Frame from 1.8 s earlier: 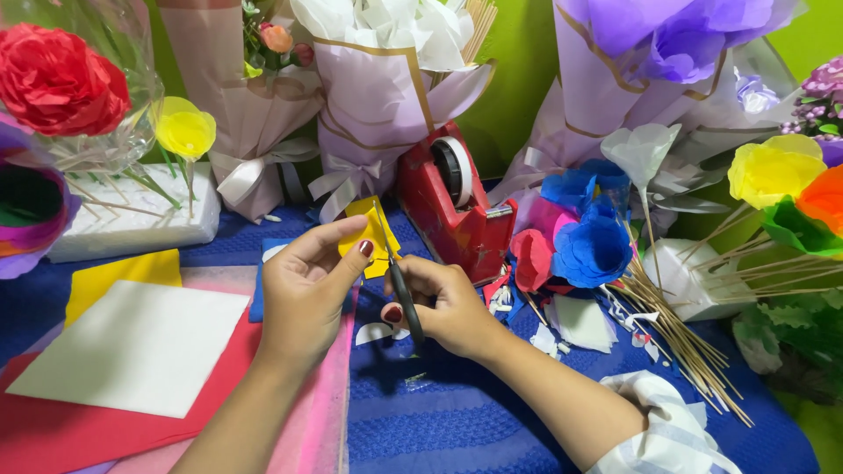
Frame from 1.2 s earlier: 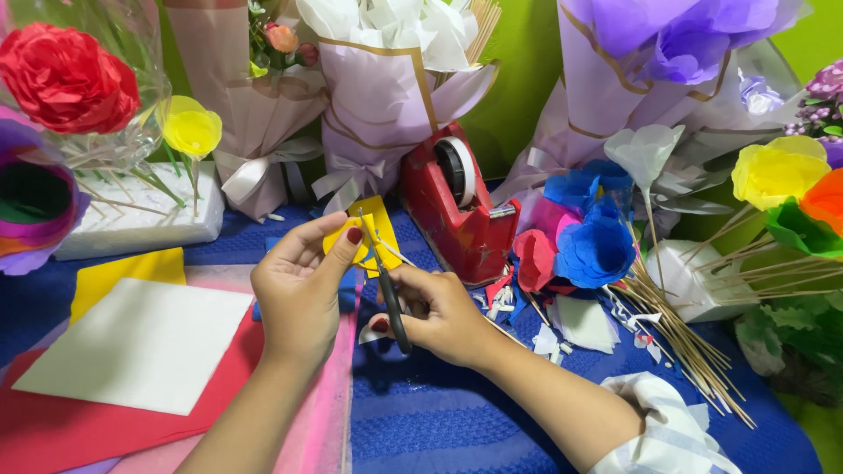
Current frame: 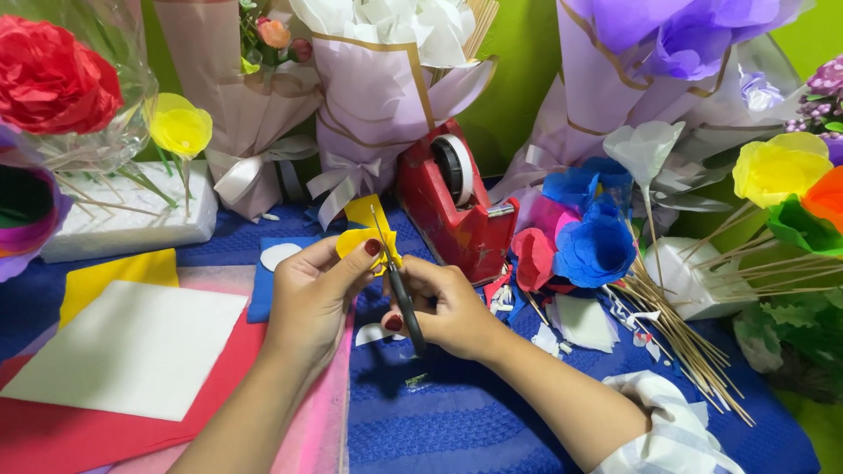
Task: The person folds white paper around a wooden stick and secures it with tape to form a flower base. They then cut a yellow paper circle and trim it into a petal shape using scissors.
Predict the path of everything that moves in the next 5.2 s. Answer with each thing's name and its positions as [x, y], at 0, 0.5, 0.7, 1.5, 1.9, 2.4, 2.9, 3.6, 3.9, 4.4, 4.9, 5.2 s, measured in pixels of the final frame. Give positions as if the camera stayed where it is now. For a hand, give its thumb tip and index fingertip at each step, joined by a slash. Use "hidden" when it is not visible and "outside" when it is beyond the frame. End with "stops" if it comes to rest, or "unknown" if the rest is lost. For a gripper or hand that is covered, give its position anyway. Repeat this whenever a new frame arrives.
black-handled scissors: [396, 279] [393, 280] [393, 281] [391, 278] [396, 276] [395, 279] [418, 242] [490, 230] [459, 222] [431, 238] [405, 267] [394, 304]
yellow paper circle: [357, 245] [345, 236] [345, 237] [347, 237] [352, 242] [348, 239] [357, 229] [329, 243] [317, 249] [296, 260] stops
yellow paper offcut: hidden hidden hidden hidden hidden hidden [374, 271] [389, 270] [374, 244] [391, 261] [399, 335] [399, 335]
left hand: [379, 238]/[376, 228] [356, 220]/[361, 222] [361, 226]/[360, 227] [360, 229]/[360, 224] [377, 232]/[376, 229] [363, 224]/[365, 222] [355, 234]/[347, 213] [362, 290]/[369, 279] [364, 260]/[364, 262] [378, 273]/[383, 268] [337, 260]/[341, 254] [363, 334]/[370, 317]
right hand: [375, 322]/[382, 300] [376, 326]/[381, 309] [376, 324]/[377, 307] [374, 318]/[375, 306] [379, 321]/[381, 306] [377, 317]/[378, 307] [390, 268]/[394, 249] [449, 246]/[455, 235] [423, 240]/[432, 228] [397, 262]/[410, 240] [405, 301]/[403, 273] [406, 351]/[398, 292]

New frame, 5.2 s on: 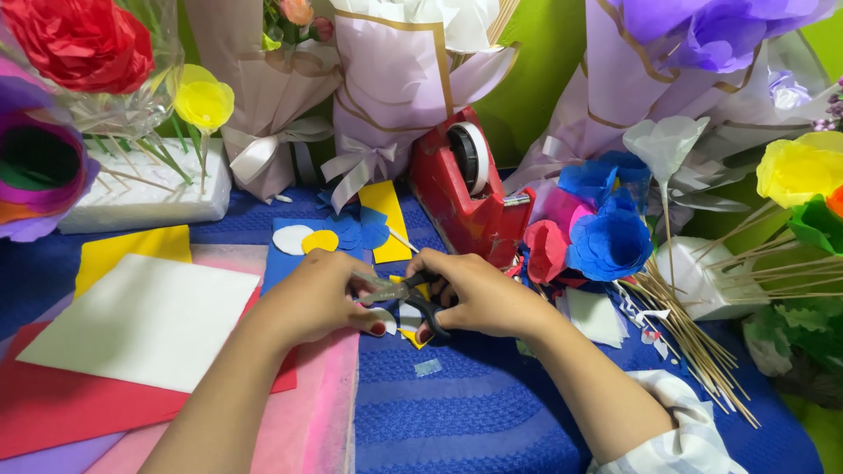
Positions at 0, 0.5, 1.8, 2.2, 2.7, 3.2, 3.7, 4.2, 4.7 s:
black-handled scissors: [406, 291] [400, 283] [422, 225] [433, 219] [447, 220] [631, 161] [487, 243] [435, 250] [431, 244]
yellow paper offcut: [415, 329] [406, 319] [403, 243] [407, 237] [405, 241] [769, 383] [730, 434] stops
ragged white paper scrap: [410, 316] [398, 309] [403, 254] [447, 277] [503, 306] [559, 336] hidden hidden hidden
left hand: [375, 319]/[382, 303] [386, 313]/[394, 298] [401, 258]/[401, 252] [407, 250]/[413, 247] [405, 253]/[373, 224] [361, 235]/[373, 230] [376, 248]/[378, 254] [382, 254]/[383, 262] [341, 219]/[336, 224]
right hand: [416, 338]/[409, 279] [415, 309]/[409, 279] [399, 258]/[400, 226] [411, 249]/[411, 231] [415, 249]/[428, 221] [643, 195]/[617, 148] [527, 284]/[463, 287] [437, 267]/[449, 249] [453, 264]/[446, 246]

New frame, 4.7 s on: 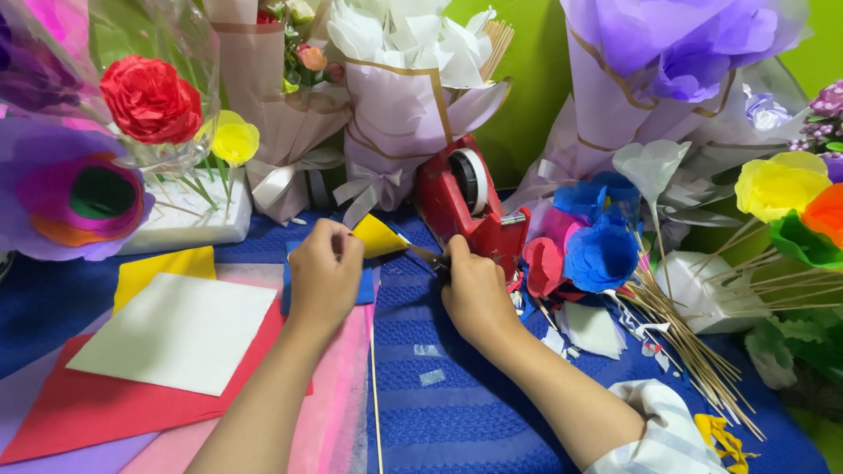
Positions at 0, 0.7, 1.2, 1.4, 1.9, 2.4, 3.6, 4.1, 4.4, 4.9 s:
black-handled scissors: [436, 261] [474, 242] [484, 244] [483, 247] [476, 247] [472, 251] stops
yellow paper rectangle: [377, 238] [404, 240] [414, 244] [409, 246] [406, 250] [410, 274] [412, 254] [415, 263] [415, 270] [408, 259]
left hand: [352, 238]/[348, 243] [406, 246]/[389, 229] [412, 252]/[410, 248] [405, 245]/[403, 243] [399, 245]/[393, 239] [404, 256]/[412, 244] [384, 248]/[395, 235] [397, 254]/[402, 235] [400, 255]/[406, 246] [389, 247]/[394, 242]
right hand: [457, 279]/[451, 262] [429, 244]/[451, 244] [429, 247]/[456, 242] [428, 247]/[458, 244] [418, 253]/[451, 246] [409, 263]/[442, 252] [414, 262]/[444, 254] [415, 264]/[444, 255] [408, 267]/[437, 255] [413, 265]/[445, 254]

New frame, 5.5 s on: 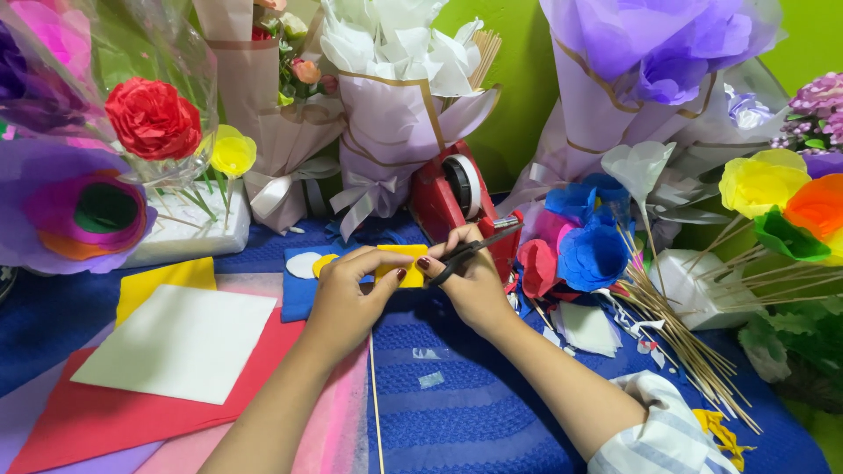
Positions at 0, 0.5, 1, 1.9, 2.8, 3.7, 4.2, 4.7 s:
black-handled scissors: [466, 250] [415, 277] [466, 244] [414, 285] [411, 289] [418, 282] stops
yellow paper rectangle: [402, 263] [369, 247] [400, 263] [386, 237] [383, 237] [389, 238] [392, 245] [395, 250]
left hand: [397, 269]/[408, 261] [390, 257]/[372, 234] [409, 283]/[390, 267] [401, 261]/[382, 226] [399, 253]/[375, 225] [404, 257]/[383, 220] [404, 261]/[388, 228] [404, 263]/[392, 226]
right hand: [418, 256]/[445, 248] [397, 299]/[389, 265] [418, 265]/[426, 237] [388, 316]/[388, 289] [383, 316]/[395, 316] [392, 315]/[413, 319] [394, 315]/[414, 317] [394, 308]/[412, 317]

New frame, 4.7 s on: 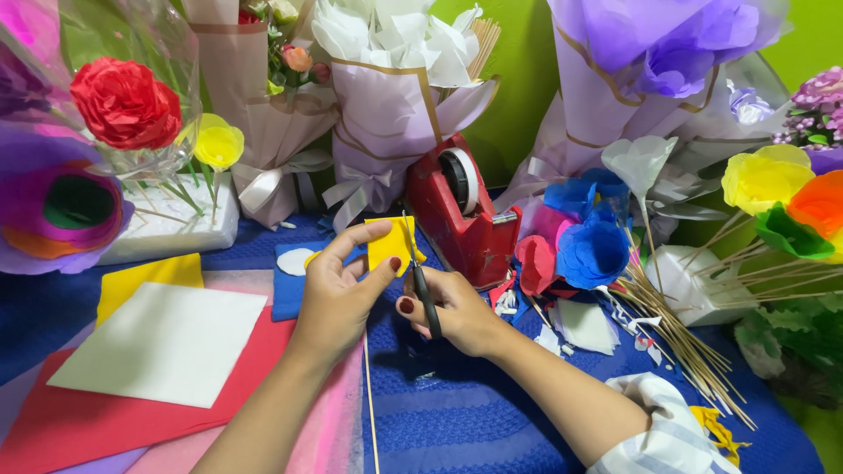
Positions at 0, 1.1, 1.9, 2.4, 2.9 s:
left hand: [400, 258]/[388, 220] [385, 248]/[375, 211] [398, 255]/[382, 227] [389, 249]/[371, 220] [396, 253]/[380, 218]

